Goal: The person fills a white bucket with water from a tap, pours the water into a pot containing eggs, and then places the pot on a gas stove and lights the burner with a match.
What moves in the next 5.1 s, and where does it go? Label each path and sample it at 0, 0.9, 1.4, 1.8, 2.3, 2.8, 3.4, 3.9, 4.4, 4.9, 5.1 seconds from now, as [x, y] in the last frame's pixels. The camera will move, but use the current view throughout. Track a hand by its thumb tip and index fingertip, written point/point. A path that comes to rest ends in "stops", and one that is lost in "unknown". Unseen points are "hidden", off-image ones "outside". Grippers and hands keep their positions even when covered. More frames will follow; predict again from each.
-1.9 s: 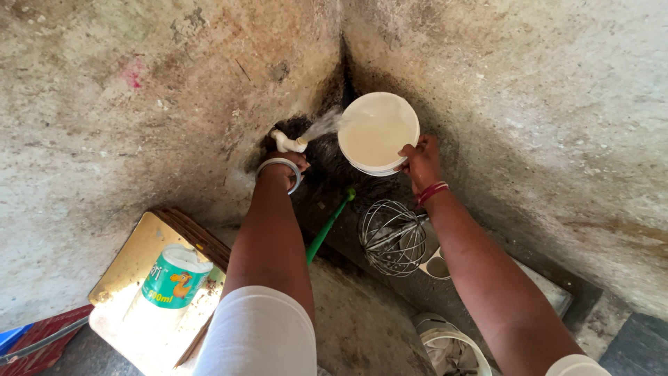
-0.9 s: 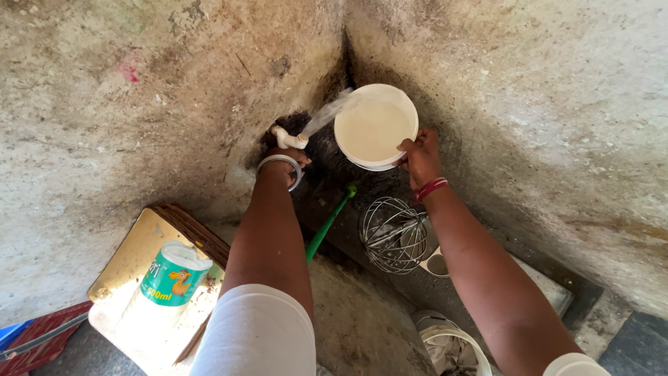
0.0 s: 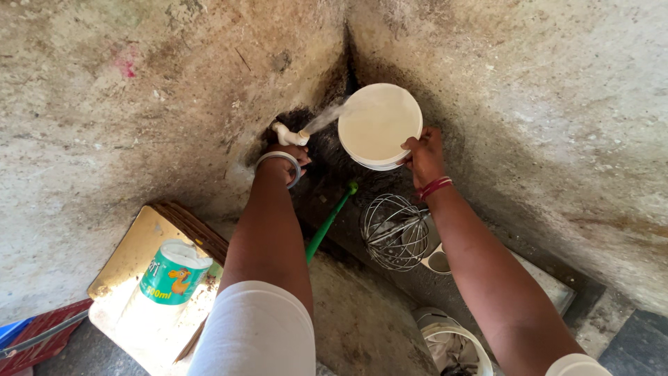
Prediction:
white plastic bucket: [380, 126] [381, 129] [381, 125] [381, 126] [386, 126] [386, 126] [388, 123] [412, 178] [540, 370] outside outside
left hand: [308, 158]/[307, 153] [309, 158]/[301, 161] [309, 158]/[302, 161] [309, 158]/[302, 161] [308, 158]/[300, 158] [306, 157]/[300, 157] [304, 159]/[290, 165] [311, 156]/[287, 167] [447, 189]/[414, 203] outside outside
right hand: [405, 142]/[416, 133] [405, 147]/[417, 136] [406, 144]/[418, 131] [406, 144]/[418, 132] [410, 145]/[421, 135] [409, 144]/[421, 135] [411, 143]/[423, 134] [441, 210]/[450, 196] outside outside outside

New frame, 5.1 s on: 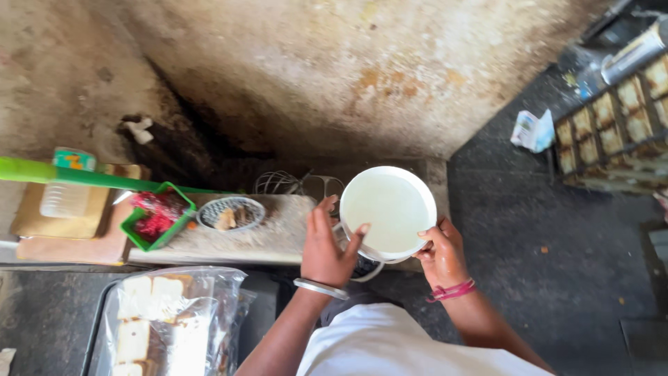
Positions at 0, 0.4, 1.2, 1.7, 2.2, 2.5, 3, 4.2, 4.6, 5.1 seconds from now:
white plastic bucket: [387, 213] [477, 231] outside outside outside outside outside outside outside outside
left hand: [366, 227]/[331, 198] [426, 239]/[420, 231] [611, 160]/[593, 159] [667, 66]/[649, 76] outside outside outside outside outside outside
right hand: [425, 231]/[426, 222] [522, 255]/[519, 245] outside outside outside outside outside outside outside outside

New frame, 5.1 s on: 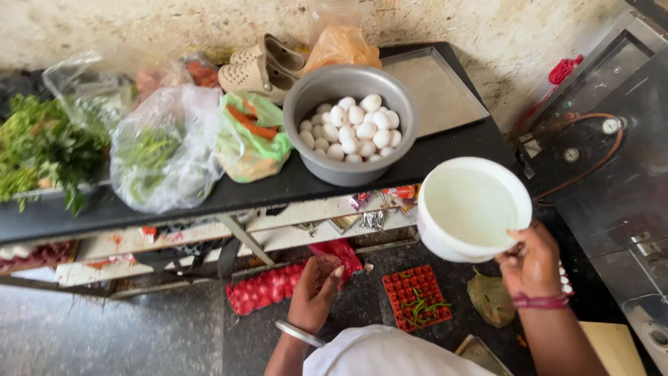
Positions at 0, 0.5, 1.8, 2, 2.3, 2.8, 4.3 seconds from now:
white plastic bucket: [473, 210] [462, 116] [418, 74] [418, 73] [423, 71] [447, 157] outside
left hand: [339, 271]/[336, 260] [327, 112]/[324, 106] [344, 112]/[336, 106] [345, 113]/[337, 107] [347, 115]/[339, 108] [353, 129]/[351, 115] outside
right hand: [515, 231]/[519, 226] [501, 117]/[506, 119] [405, 84]/[426, 64] [400, 88]/[424, 64] [406, 96]/[429, 71] [455, 184]/[473, 184] outside

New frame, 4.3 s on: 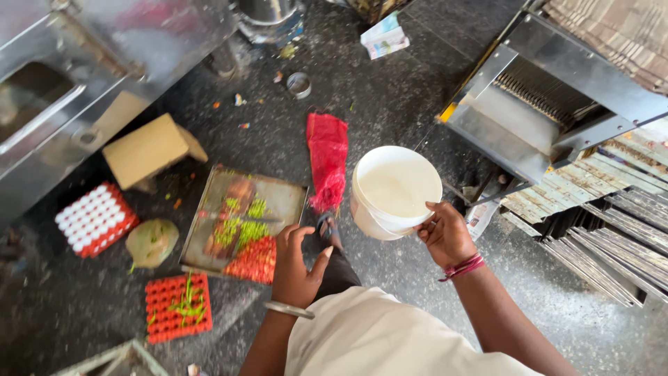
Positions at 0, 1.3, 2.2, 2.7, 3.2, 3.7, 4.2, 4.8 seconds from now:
white plastic bucket: [395, 192] outside outside outside outside outside outside outside
left hand: [330, 251]/[311, 229] outside outside outside outside outside outside outside
right hand: [432, 203]/[425, 205] outside outside outside outside outside outside outside

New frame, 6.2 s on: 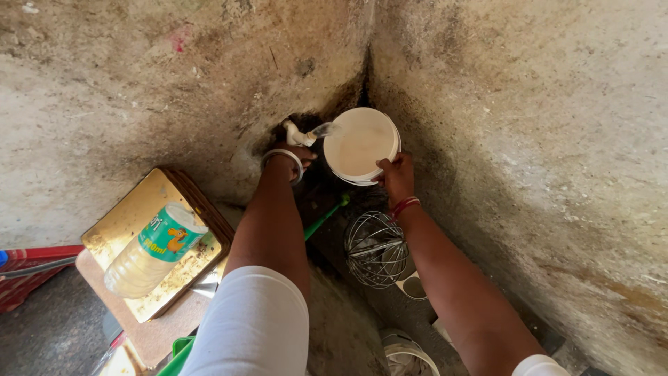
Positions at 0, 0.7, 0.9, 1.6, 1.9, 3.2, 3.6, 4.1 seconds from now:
white plastic bucket: [361, 146] [369, 146] [369, 146] [365, 144] [365, 145] [368, 144] [391, 187] [470, 344]
left hand: [313, 155]/[309, 153] [309, 159]/[306, 159] [308, 159]/[305, 158] [312, 161]/[308, 159] [311, 161]/[307, 159] [304, 163]/[300, 163] [312, 168]/[305, 167] [419, 236]/[409, 223]
right hand: [380, 160]/[389, 157] [387, 162]/[396, 159] [386, 161]/[395, 158] [384, 160]/[394, 156] [383, 161]/[392, 157] [384, 161]/[394, 158] [408, 212]/[415, 211] outside

